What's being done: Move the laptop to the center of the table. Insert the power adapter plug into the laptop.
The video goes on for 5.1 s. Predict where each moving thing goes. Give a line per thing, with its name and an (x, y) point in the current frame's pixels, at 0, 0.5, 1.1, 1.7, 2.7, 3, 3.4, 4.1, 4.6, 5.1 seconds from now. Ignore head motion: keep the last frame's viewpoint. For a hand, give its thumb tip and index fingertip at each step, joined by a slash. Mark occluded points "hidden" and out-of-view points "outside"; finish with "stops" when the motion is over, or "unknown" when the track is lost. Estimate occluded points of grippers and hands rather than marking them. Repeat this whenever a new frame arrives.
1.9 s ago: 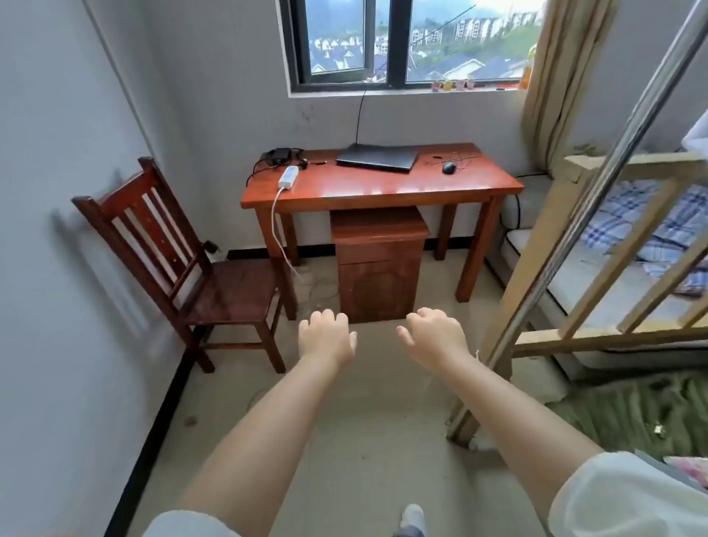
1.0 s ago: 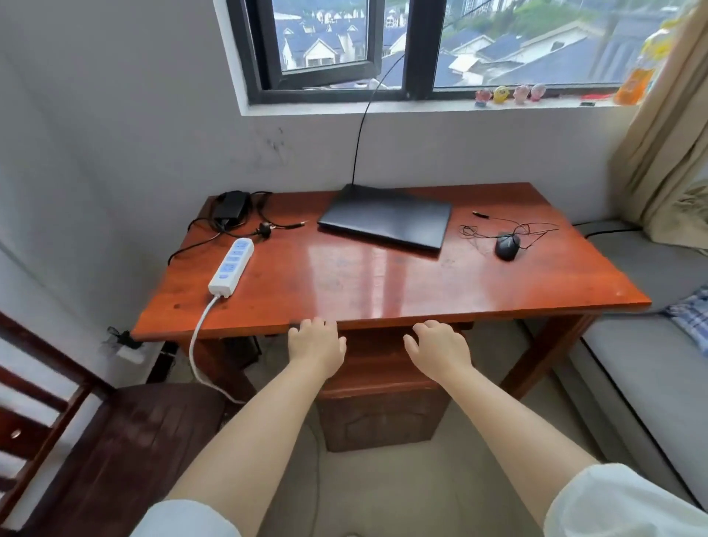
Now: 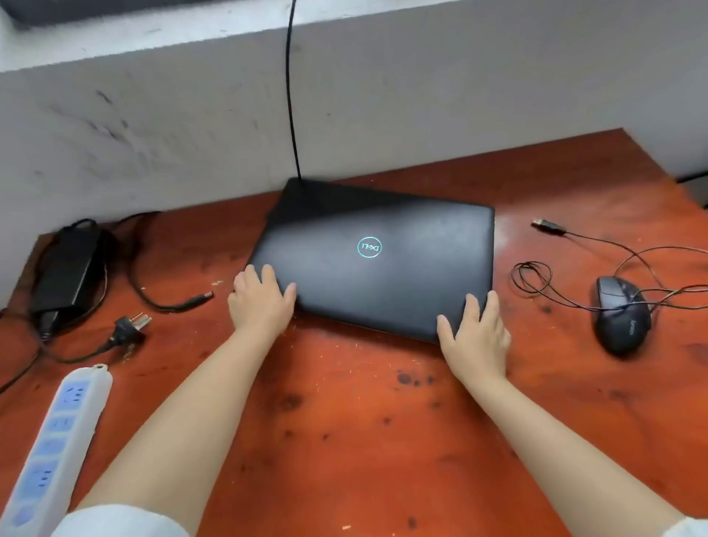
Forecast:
black Dell laptop: (371, 255) (369, 254) (373, 299) (369, 346) stops
black power adapter barrel connector: (196, 301) (196, 301) (196, 301) (196, 301) (196, 301) (196, 301) (196, 301) (196, 301) (200, 296) (219, 307)
left hand: (289, 285)/(264, 273) (282, 265)/(242, 275) (277, 342)/(233, 361) (267, 414)/(219, 444) (247, 423)/(214, 430) (139, 501)/(124, 477) outside (59, 350)/(65, 335) (184, 299)/(194, 291) (203, 305)/(213, 301)
right hand: (443, 320)/(472, 297) (451, 309)/(477, 297) (476, 335)/(502, 328) (478, 379)/(501, 359) (437, 392)/(452, 357) (272, 415)/(275, 394) (74, 472)/(90, 444) (163, 353)/(184, 337) (253, 321)/(264, 306) (246, 319)/(265, 302)

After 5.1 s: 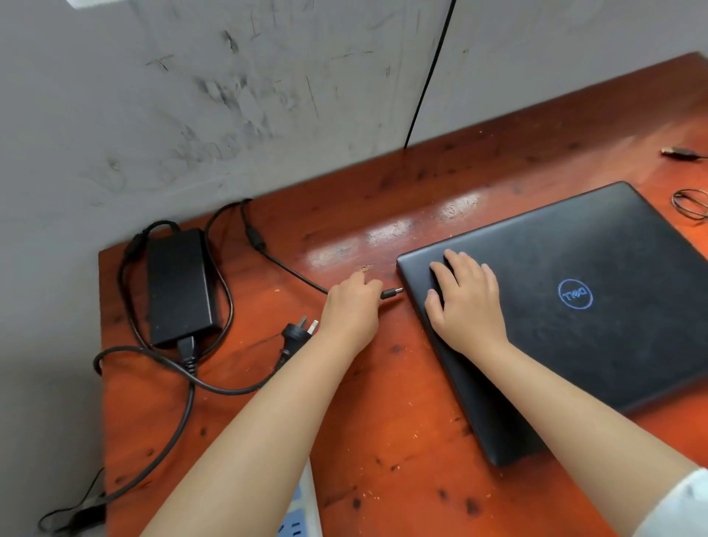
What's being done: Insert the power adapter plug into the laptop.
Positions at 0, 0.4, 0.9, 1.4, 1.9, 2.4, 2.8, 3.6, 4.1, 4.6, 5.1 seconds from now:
black three-pin mains plug: (295, 338) (295, 338) (295, 338) (295, 338) (295, 338) (305, 336) (289, 334) (249, 438) (257, 429) (245, 438) (269, 427)
left hand: (370, 294)/(370, 289) (374, 284)/(371, 282) (377, 284)/(376, 283) (381, 284)/(386, 277) (384, 285)/(386, 277) (305, 322)/(300, 316) (276, 347)/(269, 325) (243, 426)/(230, 423) (255, 407)/(238, 410) (238, 427)/(226, 429) (239, 423)/(242, 400)
right hand: (435, 299)/(439, 278) (434, 297)/(440, 275) (435, 299)/(440, 277) (433, 300)/(439, 276) (432, 301)/(437, 278) (436, 300)/(441, 284) (376, 360)/(360, 329) (330, 398)/(332, 363) (337, 399)/(334, 367) (339, 399)/(334, 366) (356, 398)/(341, 379)

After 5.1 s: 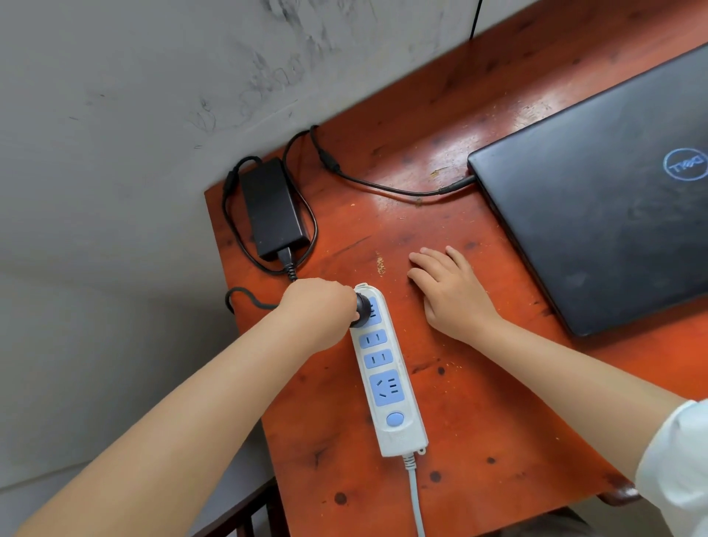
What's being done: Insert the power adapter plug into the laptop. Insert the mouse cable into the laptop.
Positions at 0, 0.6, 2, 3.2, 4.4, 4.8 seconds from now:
black three-pin mains plug: (361, 308) (374, 314) hidden (359, 312) stops
left hand: (336, 308)/(335, 294) (352, 313)/(358, 320) outside outside outside outside

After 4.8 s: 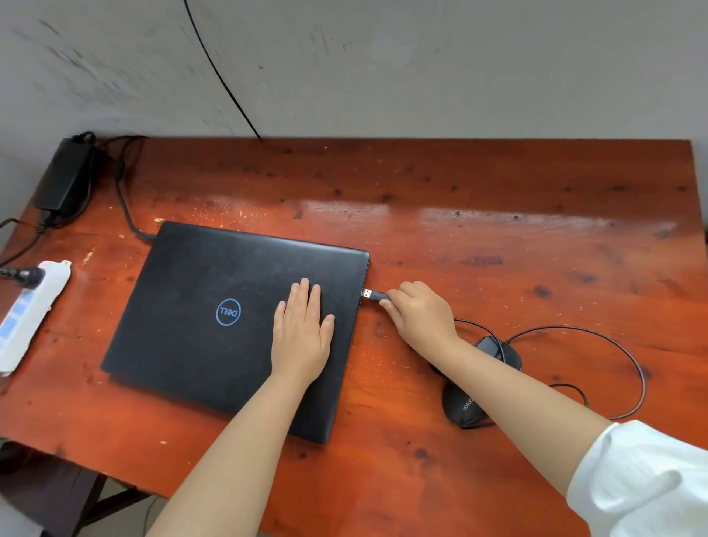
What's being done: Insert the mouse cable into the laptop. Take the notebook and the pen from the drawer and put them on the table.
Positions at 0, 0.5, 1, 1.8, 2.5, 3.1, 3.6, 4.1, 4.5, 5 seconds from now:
black mouse cable with USB plug: (375, 296) (375, 293) (374, 293) (369, 293) (369, 292) (397, 323) stops
left hand: (324, 312)/(311, 282) (324, 310)/(311, 279) (325, 311)/(305, 278) (325, 312)/(305, 279) (326, 310)/(306, 279) (173, 409)/(166, 369) (20, 511)/(9, 462) outside outside/(155, 520) (210, 495)/(213, 474)
right hand: (385, 310)/(397, 312) (389, 304)/(398, 301) (386, 306)/(396, 303) (382, 312)/(394, 307) (373, 292)/(386, 288) (234, 359)/(244, 333) (92, 489)/(105, 441) outside outside (284, 503)/(300, 495)

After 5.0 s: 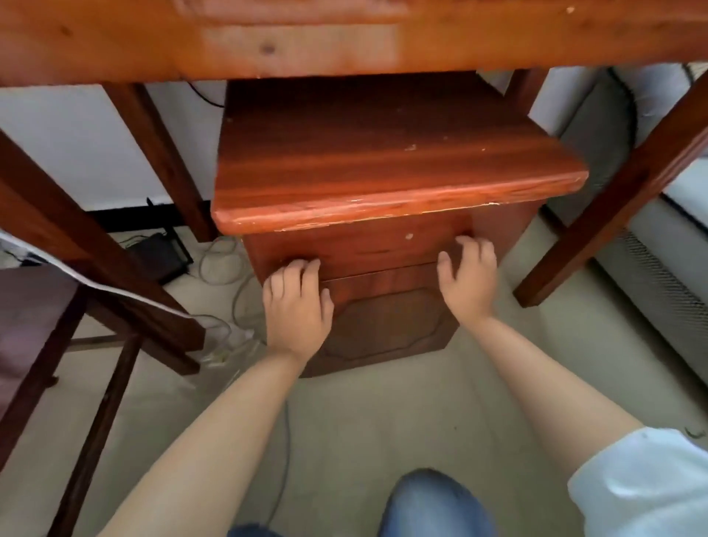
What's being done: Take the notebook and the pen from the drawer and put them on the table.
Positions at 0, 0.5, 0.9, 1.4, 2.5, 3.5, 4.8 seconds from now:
red-brown wooden drawer: (398, 244) (404, 242) (405, 245) (407, 245) (425, 296) (417, 347) (417, 347)
gray ring-bound notebook: hidden hidden hidden hidden (401, 241) (401, 241) (408, 272)
black pen with clear cap: hidden hidden hidden hidden (432, 240) (405, 332) (452, 264)
left hand: (323, 295)/(311, 276) (300, 247)/(235, 226) (288, 252)/(246, 239) (283, 246)/(240, 226) (327, 287)/(316, 262) (357, 308)/(337, 298) (349, 321)/(344, 291)
right hand: (443, 254)/(459, 241) (496, 204)/(540, 196) (531, 203)/(536, 202) (539, 210)/(546, 193) (465, 274)/(487, 249) (444, 309)/(435, 317) (437, 301)/(456, 290)

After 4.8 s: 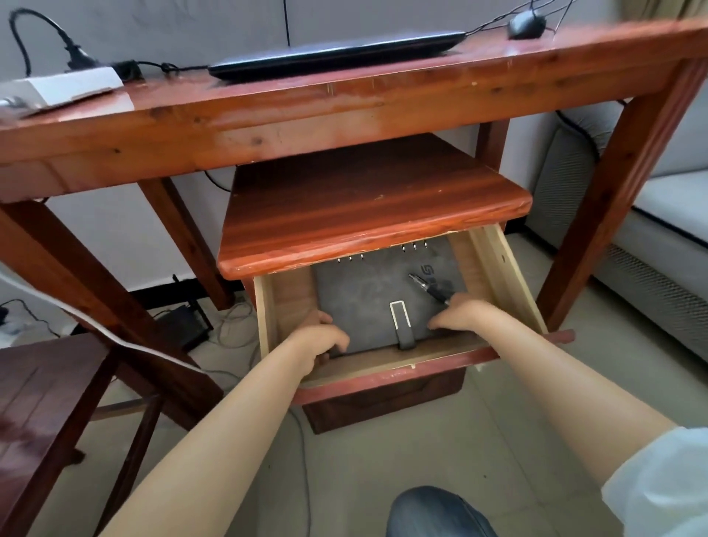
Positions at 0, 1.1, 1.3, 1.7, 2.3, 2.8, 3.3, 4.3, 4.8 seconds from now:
red-brown wooden drawer: (407, 371) (407, 371) (407, 371) (407, 371) (396, 299) (367, 271) (367, 271) hidden hidden
gray ring-bound notebook: (387, 297) (534, 169) (440, 147) (360, 206) (360, 174) (356, 161) outside (129, 24) (126, 87)
black pen with clear cap: (434, 290) outside (584, 185) (441, 411) (393, 306) (413, 303) (364, 43) outside (282, 47)
left hand: (342, 349)/(337, 323) (445, 223)/(440, 198) (368, 177)/(387, 173) (330, 215)/(321, 192) (340, 182)/(325, 160) (336, 172)/(317, 159) outside (183, 41)/(143, 34) (186, 108)/(170, 88)
right hand: (424, 324)/(444, 314) (676, 166)/(660, 181) (554, 211)/(561, 237) (445, 403)/(449, 400) (410, 317)/(422, 318) (425, 308)/(423, 304) (383, 83)/(369, 76) outside/(275, 11) (287, 54)/(277, 58)

